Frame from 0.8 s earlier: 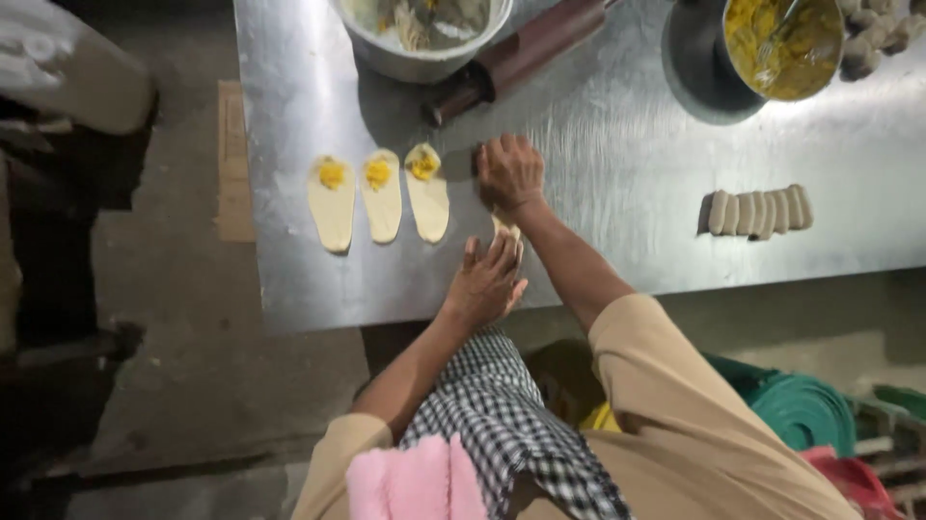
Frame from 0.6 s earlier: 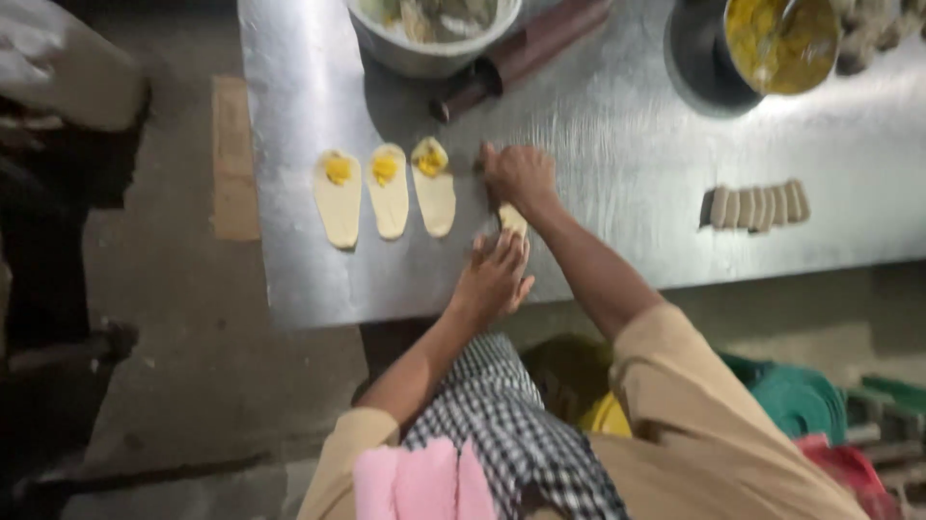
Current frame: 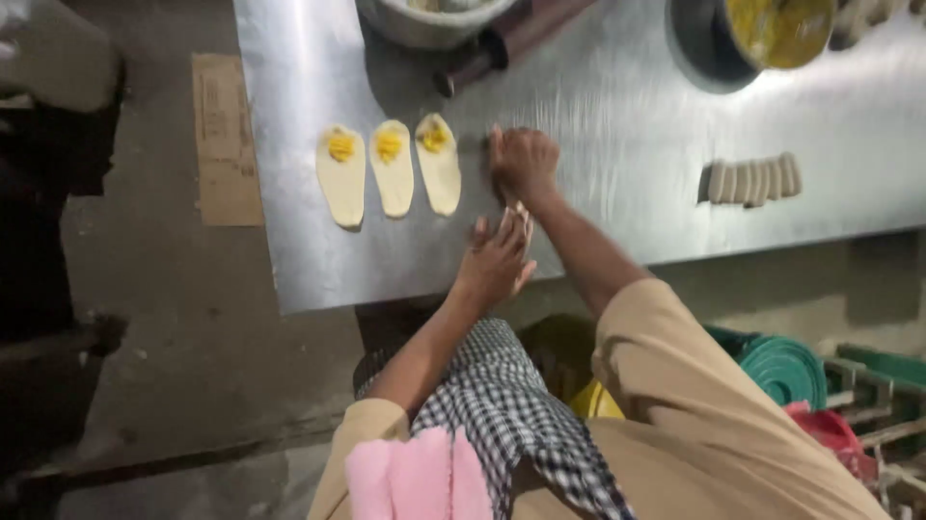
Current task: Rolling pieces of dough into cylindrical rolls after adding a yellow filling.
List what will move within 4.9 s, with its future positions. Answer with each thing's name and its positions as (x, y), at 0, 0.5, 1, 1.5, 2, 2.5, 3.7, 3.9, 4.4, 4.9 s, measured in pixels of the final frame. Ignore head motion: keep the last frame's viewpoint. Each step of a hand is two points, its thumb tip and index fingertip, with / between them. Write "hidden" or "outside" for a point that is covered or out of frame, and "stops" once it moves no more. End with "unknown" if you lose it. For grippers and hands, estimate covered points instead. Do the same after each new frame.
dough piece with yellow filling: (517, 208) (519, 207) (525, 215) (523, 210) hidden hidden (744, 186) (744, 165) (813, 199) (813, 199)
dough piece with yellow filling: (438, 165) (438, 165) (438, 165) (438, 165) (438, 165) (438, 165) (438, 165) (438, 165) (438, 165) (502, 192)
left hand: (530, 265)/(526, 218) (447, 260)/(438, 239) (317, 246)/(291, 234) (319, 249)/(293, 237) (319, 244)/(293, 231) (319, 241)/(297, 230) (323, 254)/(298, 246) (325, 265)/(310, 259) (470, 155)/(474, 132) (499, 179)/(508, 168)
right hand: (501, 145)/(515, 163) (507, 146)/(515, 162) (508, 155)/(524, 180) (514, 166)/(525, 185) (517, 172)/(528, 176) (504, 198)/(533, 168) (713, 192)/(726, 193) (707, 173)/(722, 171) (537, 161)/(526, 145) (523, 187)/(519, 171)

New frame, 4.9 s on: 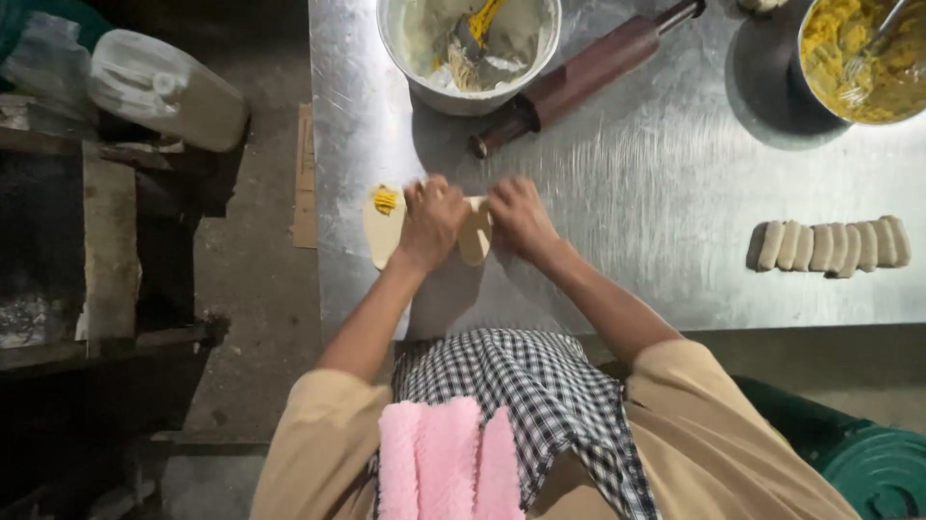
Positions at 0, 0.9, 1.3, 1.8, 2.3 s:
dough piece with yellow filling: (475, 228) (499, 224) (508, 224) (500, 230) (499, 221)
left hand: (457, 214)/(465, 205) (496, 210)/(490, 206) (496, 246)/(500, 216) (518, 288)/(509, 244) (505, 295)/(506, 257)
right hand: (492, 224)/(485, 209) (506, 212)/(511, 208) (526, 225)/(523, 218) (488, 154)/(498, 168) (475, 173)/(490, 170)

